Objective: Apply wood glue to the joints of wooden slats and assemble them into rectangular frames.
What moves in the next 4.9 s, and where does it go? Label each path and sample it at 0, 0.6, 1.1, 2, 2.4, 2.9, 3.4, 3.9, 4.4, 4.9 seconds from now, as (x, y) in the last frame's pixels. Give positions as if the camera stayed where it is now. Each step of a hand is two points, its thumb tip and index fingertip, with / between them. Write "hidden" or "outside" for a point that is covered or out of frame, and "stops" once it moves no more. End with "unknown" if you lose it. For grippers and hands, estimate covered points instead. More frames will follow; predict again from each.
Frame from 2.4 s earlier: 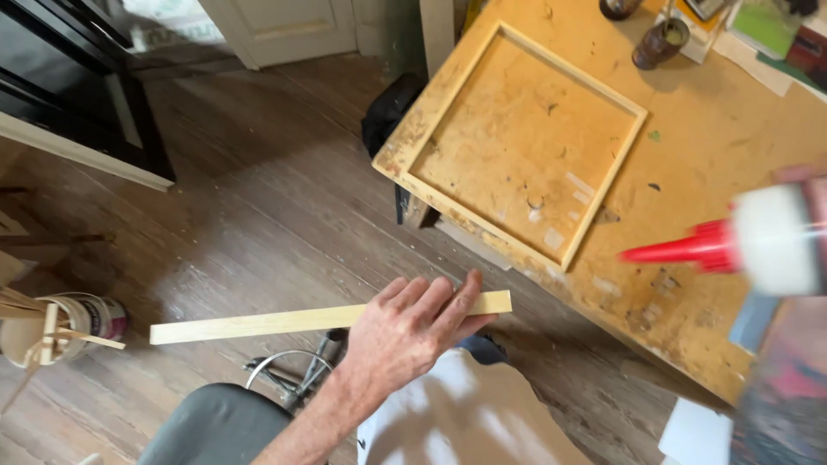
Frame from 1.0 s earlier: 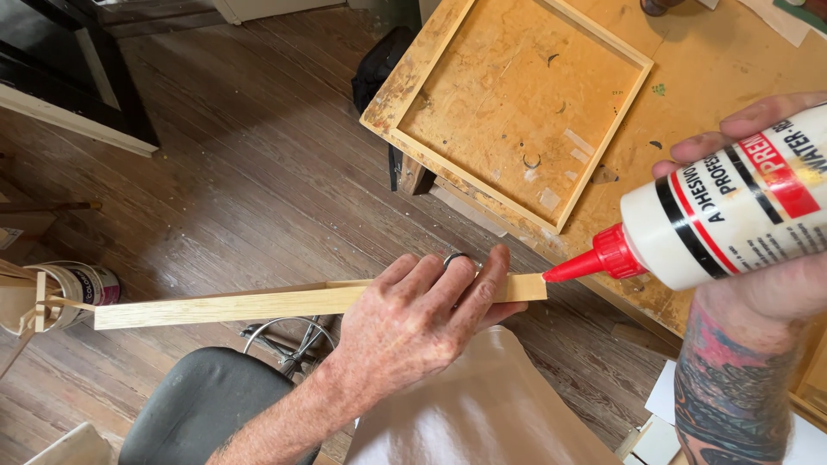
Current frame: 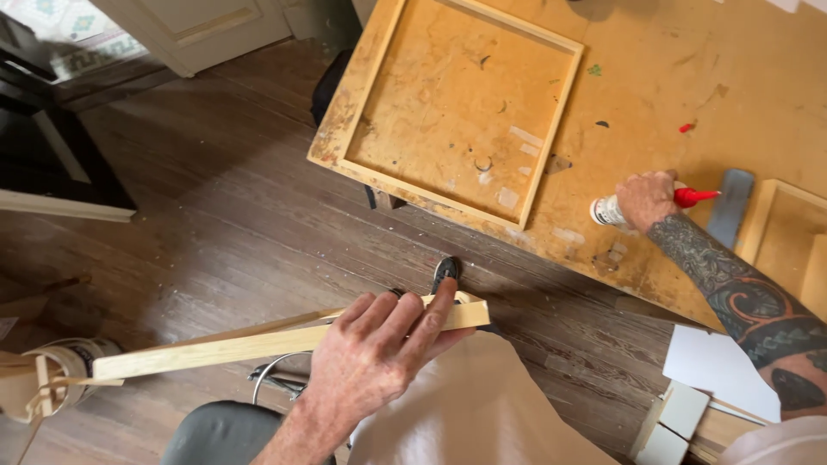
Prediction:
light wooden slat frame: (292, 340) (286, 327) (280, 335) (255, 370) (249, 413) (77, 459) (8, 324) outside outside outside
white glue bottle with red nozzle: (646, 205) (628, 205) stops
left hand: (469, 326)/(450, 280) (472, 332)/(447, 279) (464, 342)/(442, 287) (232, 400)/(243, 325) (228, 442)/(230, 414) outside/(122, 434) (250, 343)/(217, 339) (273, 330)/(237, 321) (267, 317)/(221, 322) (272, 324)/(236, 323)
right hand: (633, 207)/(631, 202) (527, 358)/(490, 289) (515, 394)/(470, 321) (325, 383)/(325, 328) (303, 413)/(280, 346) (218, 415)/(174, 356) (245, 423)/(194, 317) (290, 404)/(232, 317) (333, 381)/(293, 295) (320, 379)/(282, 297)

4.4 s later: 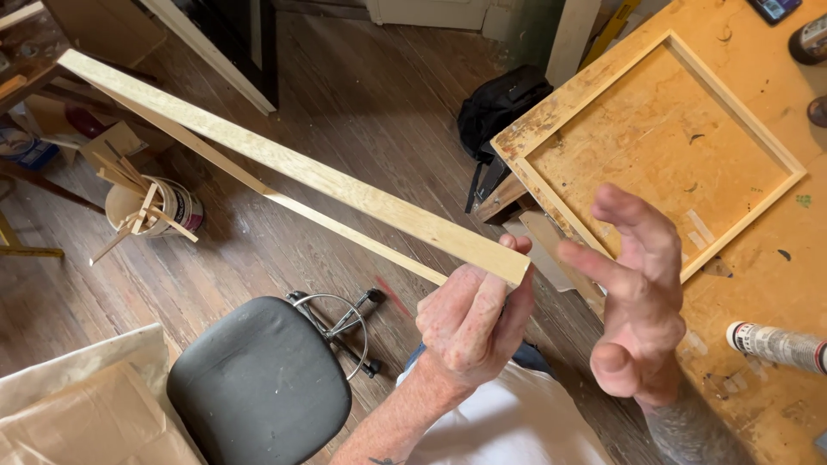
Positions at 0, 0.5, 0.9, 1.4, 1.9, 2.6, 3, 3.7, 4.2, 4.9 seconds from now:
light wooden slat frame: (300, 171) (298, 164) (300, 155) (331, 154) (355, 154) (383, 247) (379, 278) (318, 269) (307, 218) (331, 283)
left hand: (525, 265)/(512, 249) (529, 274)/(519, 256) (529, 274)/(519, 255) (534, 285)/(534, 268) (507, 252)/(511, 236) (208, 162)/(212, 147) (233, 215)/(262, 234) (313, 253)/(320, 234) (495, 248)/(488, 216) (601, 285)/(585, 239)
right hand: (601, 355)/(563, 260) (582, 346)/(555, 256) (568, 350)/(553, 265) (594, 354)/(598, 288) (616, 331)/(656, 267) (545, 330)/(630, 261) (462, 347)/(534, 266) (433, 256)/(447, 172) (581, 353)/(612, 249) (625, 420)/(667, 304)

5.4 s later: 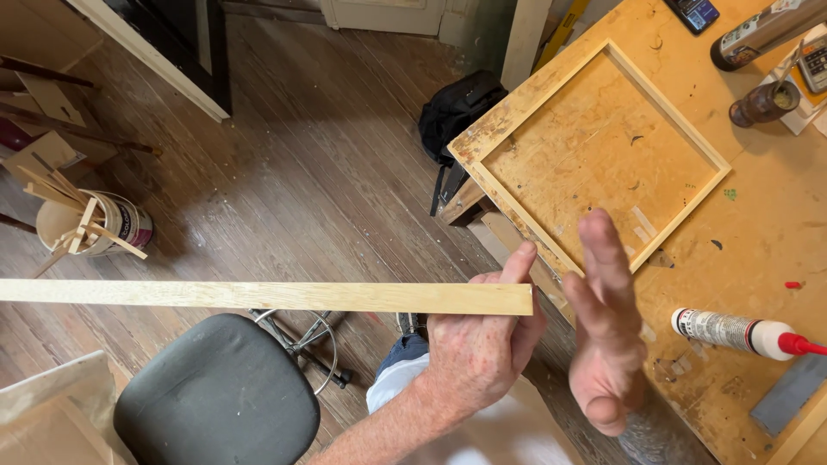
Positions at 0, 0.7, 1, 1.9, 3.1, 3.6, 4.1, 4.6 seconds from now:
light wooden slat frame: (265, 296) (261, 280) (267, 281) (279, 256) (326, 233) (341, 260) (346, 264) (350, 257)
white glue bottle with red nozzle: (739, 333) (739, 333) (739, 333) (739, 333) hidden (816, 281) (775, 276) (777, 282)
left hand: (531, 288)/(525, 244) (539, 297)/(526, 251) (525, 293)/(531, 252) (517, 293)/(521, 254) (496, 277)/(504, 251) (541, 292)/(547, 264) (557, 306)/(572, 277) (557, 304)/(576, 275)
right hand: (608, 412)/(567, 284) (609, 405)/(535, 297) (680, 378)/(568, 288) (742, 316)/(655, 271) (734, 272)/(749, 235) outside outside/(819, 209) outside/(825, 219)

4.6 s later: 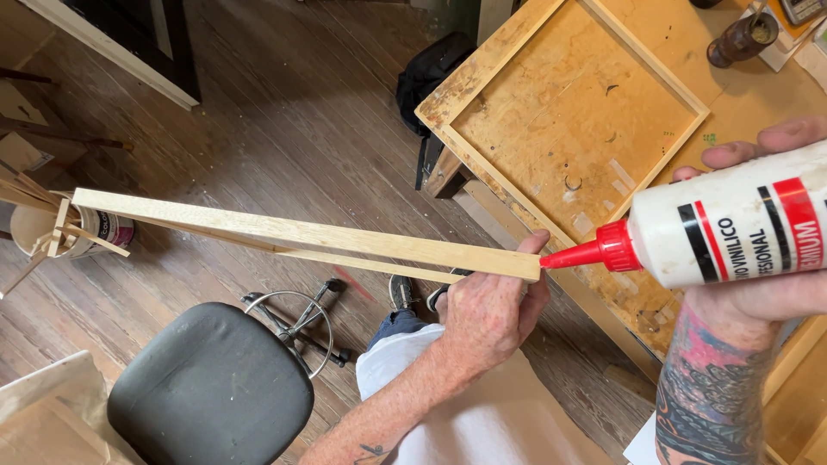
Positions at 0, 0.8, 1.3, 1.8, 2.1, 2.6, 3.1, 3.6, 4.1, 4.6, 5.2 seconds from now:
light wooden slat frame: (308, 235) (313, 228) (320, 225) (346, 211) (357, 215) (393, 212) (388, 217) (379, 217) (373, 218) stops
white glue bottle with red nozzle: (737, 222) (742, 237) (744, 239) (714, 285) (723, 291) (760, 278) stops
left hand: (525, 266)/(539, 234) (529, 267)/(541, 237) (513, 265)/(513, 238) (522, 267)/(528, 246) (533, 264)/(538, 244) (547, 282)/(546, 277) (544, 294)/(541, 286) (539, 295)/(541, 282) (533, 293)/(531, 287) (532, 290)/(530, 286) (533, 285)/(530, 282)
right hand: outside/(784, 151) outside/(774, 164) (724, 267)/(771, 200) (696, 288)/(700, 283) (695, 302)/(699, 285) (571, 354)/(570, 256) (546, 356)/(524, 261) (554, 347)/(563, 266) (537, 360)/(519, 254) (539, 359)/(516, 251) (557, 366)/(533, 240)

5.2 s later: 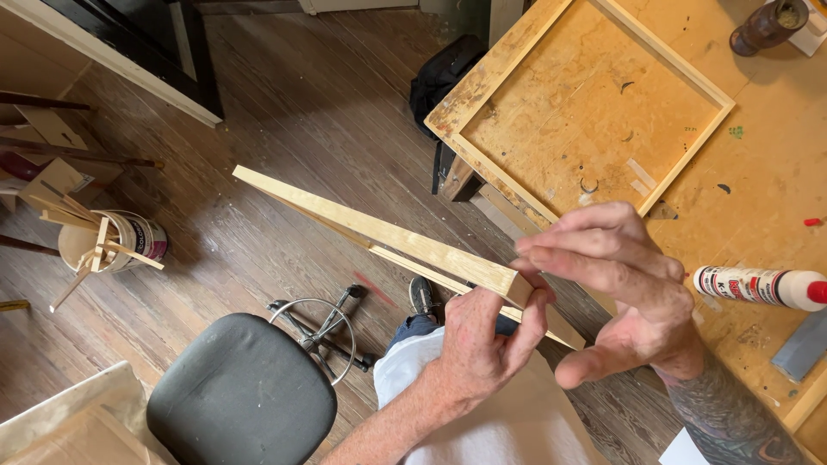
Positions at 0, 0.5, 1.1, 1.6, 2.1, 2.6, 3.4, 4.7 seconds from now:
light wooden slat frame: (375, 230) (371, 228) (294, 252) (282, 278) (311, 254) (299, 287) (310, 312) (303, 323)
left hand: (540, 297)/(537, 294) (528, 290)/(528, 272) (122, 217)/(103, 189) (91, 259)/(88, 215) (360, 277)/(356, 247) (150, 271)/(148, 241) (510, 337)/(470, 276) (563, 344)/(502, 287)
right hand: (561, 382)/(535, 254) (586, 383)/(609, 267) (512, 322)/(595, 219) (469, 313)/(535, 239) (327, 292)/(329, 197) (551, 334)/(628, 229) (538, 343)/(625, 227) (627, 460)/(588, 297)

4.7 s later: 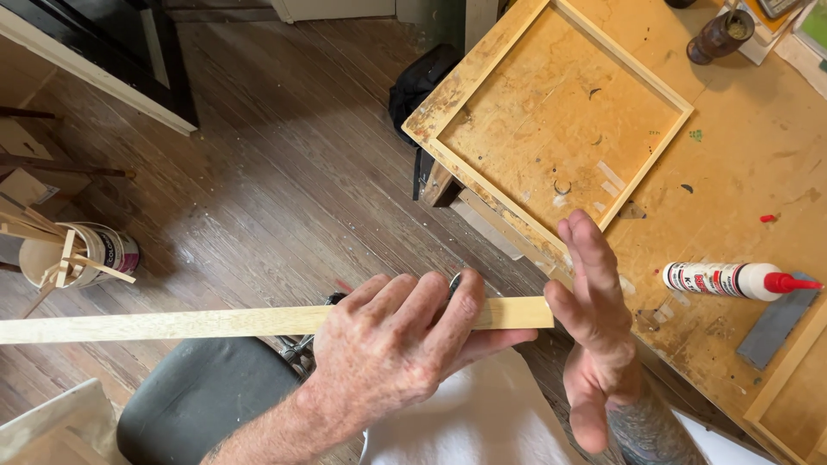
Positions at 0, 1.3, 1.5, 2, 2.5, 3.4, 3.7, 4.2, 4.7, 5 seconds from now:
light wooden slat frame: (271, 322) (285, 310) (286, 309) (289, 310) (296, 307) (285, 310) (289, 310) (284, 306) (275, 300) (267, 302)
left hand: (530, 334)/(470, 280) (539, 351)/(479, 292) (538, 348)/(476, 293) (537, 348)/(476, 292) (544, 354)/(481, 297) (534, 350)/(472, 298) (539, 356)/(475, 303) (533, 348)/(471, 297) (523, 337)/(462, 289) (513, 332)/(453, 289)
right hand: (593, 444)/(551, 287) (738, 411)/(544, 335) (763, 379)/(581, 334) (638, 455)/(558, 317) (757, 385)/(559, 321) (655, 450)/(572, 341) (727, 443)/(560, 328) (753, 448)/(591, 386) (618, 406)/(605, 316) (593, 449)/(596, 342)

